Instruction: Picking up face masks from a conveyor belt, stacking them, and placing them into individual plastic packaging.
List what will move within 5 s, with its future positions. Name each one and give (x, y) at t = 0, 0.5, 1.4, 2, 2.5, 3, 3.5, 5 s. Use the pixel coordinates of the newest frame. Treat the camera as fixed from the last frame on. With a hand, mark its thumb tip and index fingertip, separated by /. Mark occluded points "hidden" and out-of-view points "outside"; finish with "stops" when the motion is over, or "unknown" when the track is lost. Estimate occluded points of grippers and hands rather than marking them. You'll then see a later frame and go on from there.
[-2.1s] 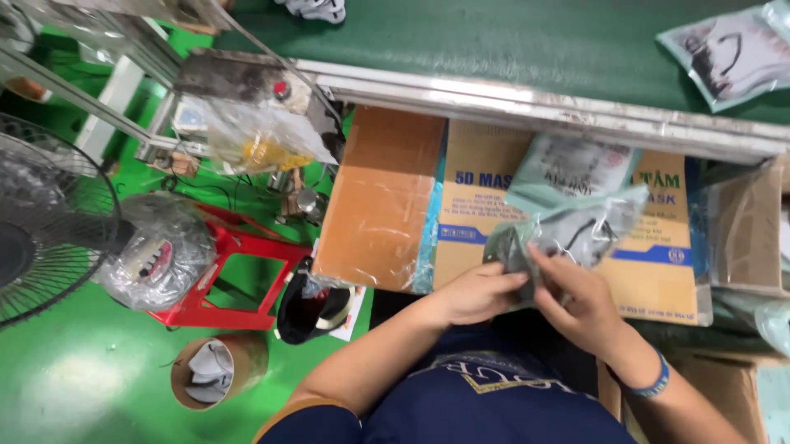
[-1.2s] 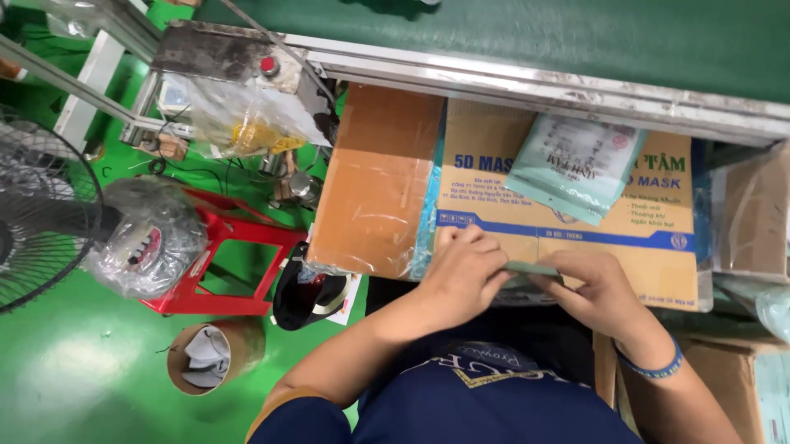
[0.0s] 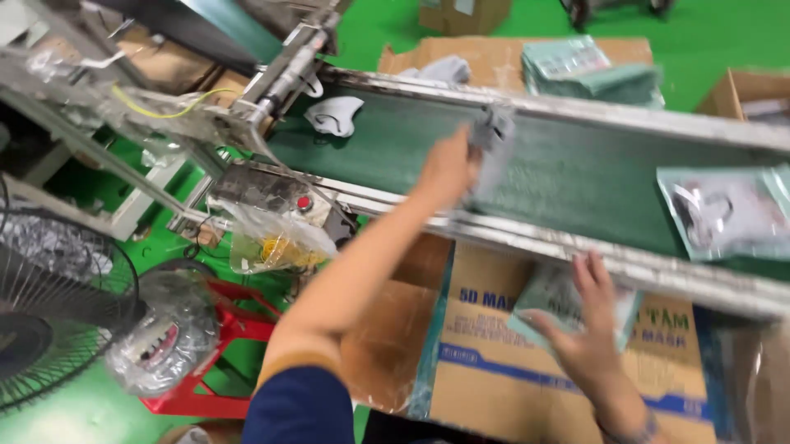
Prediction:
stack of gray face masks: (490, 150) (483, 371) (493, 393) (530, 423) (533, 429) (491, 379) (532, 392) (671, 203)
teal plastic mask pouch: (570, 308) (570, 308) (570, 308) (562, 309) (573, 319) (619, 361) (523, 368) (664, 185)
left hand: (474, 153)/(467, 142) (466, 387)/(479, 306) (466, 439)/(468, 344) (516, 408)/(535, 344) (530, 407)/(543, 366) (496, 352)/(499, 332) (495, 375)/(515, 366) (440, 358)/(439, 334)
right hand: (524, 307)/(577, 261) (485, 376)/(506, 327) (492, 398)/(486, 385) (551, 355)/(555, 350) (550, 323)/(536, 313) (529, 364)/(526, 329) (488, 422)/(482, 383) (719, 231)/(709, 226)

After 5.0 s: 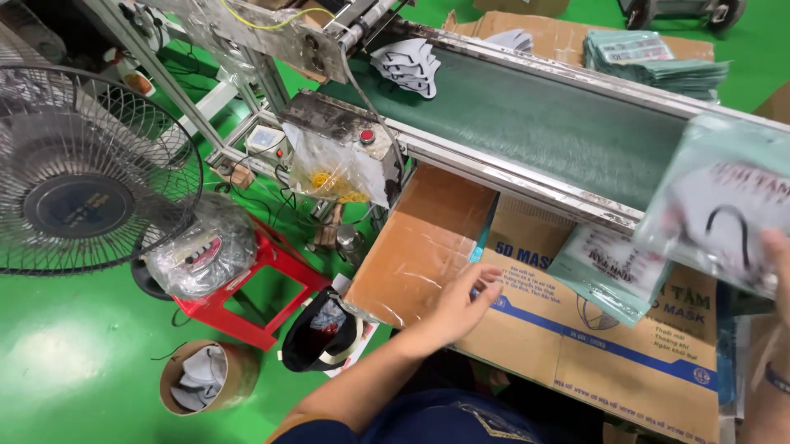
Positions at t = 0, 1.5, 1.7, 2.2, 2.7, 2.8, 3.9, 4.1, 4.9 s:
stack of gray face masks: (726, 220) outside stops
teal plastic mask pouch: (722, 203) outside stops
stack of gray face masks: (406, 65) (490, 97) (550, 131) (545, 297) (521, 324) (519, 325) (488, 342) (542, 380) (524, 324)
teal plastic mask pouch: (611, 269) (611, 269) (611, 269) (611, 269) (611, 269) (611, 269) (601, 303) (579, 290) (609, 361)
left hand: (495, 292)/(497, 274) (507, 94)/(503, 87) (544, 111)/(533, 104) (521, 326)/(545, 239) (499, 340)/(516, 287) (496, 343)/(513, 295) (479, 341)/(496, 312) (518, 383)/(550, 329) (516, 329)/(526, 313)
right hand: (763, 257)/(753, 254) (578, 354)/(579, 363) (586, 330)/(603, 320) (543, 329)/(566, 294) (522, 352)/(533, 321) (522, 353)/(528, 327) (592, 339)/(593, 317) (555, 341)/(558, 324) (569, 327)/(563, 310)

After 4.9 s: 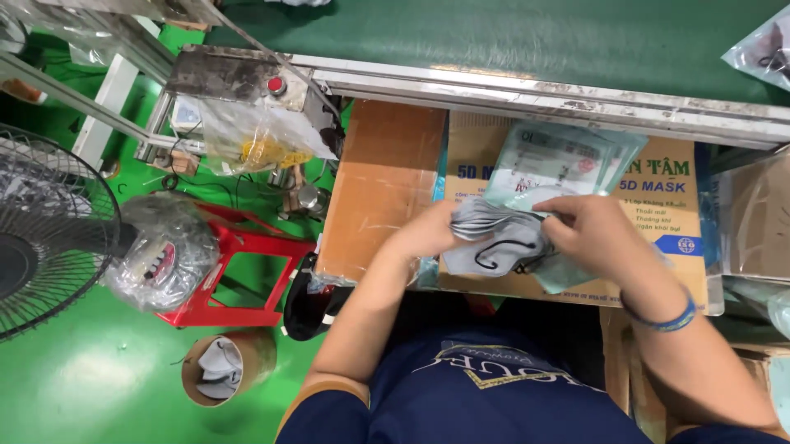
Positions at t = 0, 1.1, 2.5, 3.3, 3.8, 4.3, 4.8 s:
stack of gray face masks: (496, 238) (540, 319) (617, 342) hidden hidden hidden hidden
teal plastic mask pouch: (586, 253) (549, 323) (597, 332) hidden hidden (789, 35) (789, 35)
stack of gray face masks: outside outside outside outside outside (492, 27) (445, 222)
left hand: (491, 245)/(498, 225) (530, 330)/(530, 313) (522, 340)/(516, 318) (447, 223)/(448, 210) (393, 14)/outside (482, 77)/(465, 45) (441, 258)/(437, 190)
right hand: (543, 226)/(534, 209) (534, 306)/(526, 275) (652, 316)/(637, 301) (668, 204)/(677, 192) (636, 216)/(632, 211) (491, 191)/(535, 114) (454, 243)/(461, 200)

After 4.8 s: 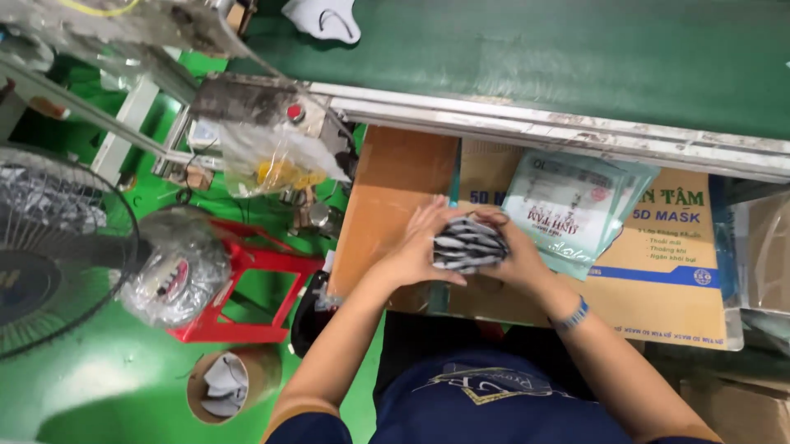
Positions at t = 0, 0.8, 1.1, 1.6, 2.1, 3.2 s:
stack of gray face masks: (469, 244) (465, 267) (463, 283) (495, 262) (506, 284) (523, 242)
teal plastic mask pouch: (562, 210) (562, 210) (562, 210) (562, 210) (547, 199) (571, 222)
left hand: (460, 278)/(458, 211) (461, 289)/(454, 230) (452, 273)/(449, 253) (464, 295)/(464, 237) (480, 287)/(488, 263) (500, 243)/(502, 225)
right hand: (474, 264)/(482, 221) (472, 274)/(471, 242) (481, 283)/(471, 255) (493, 291)/(480, 273) (547, 257)/(552, 250) (502, 266)/(508, 223)

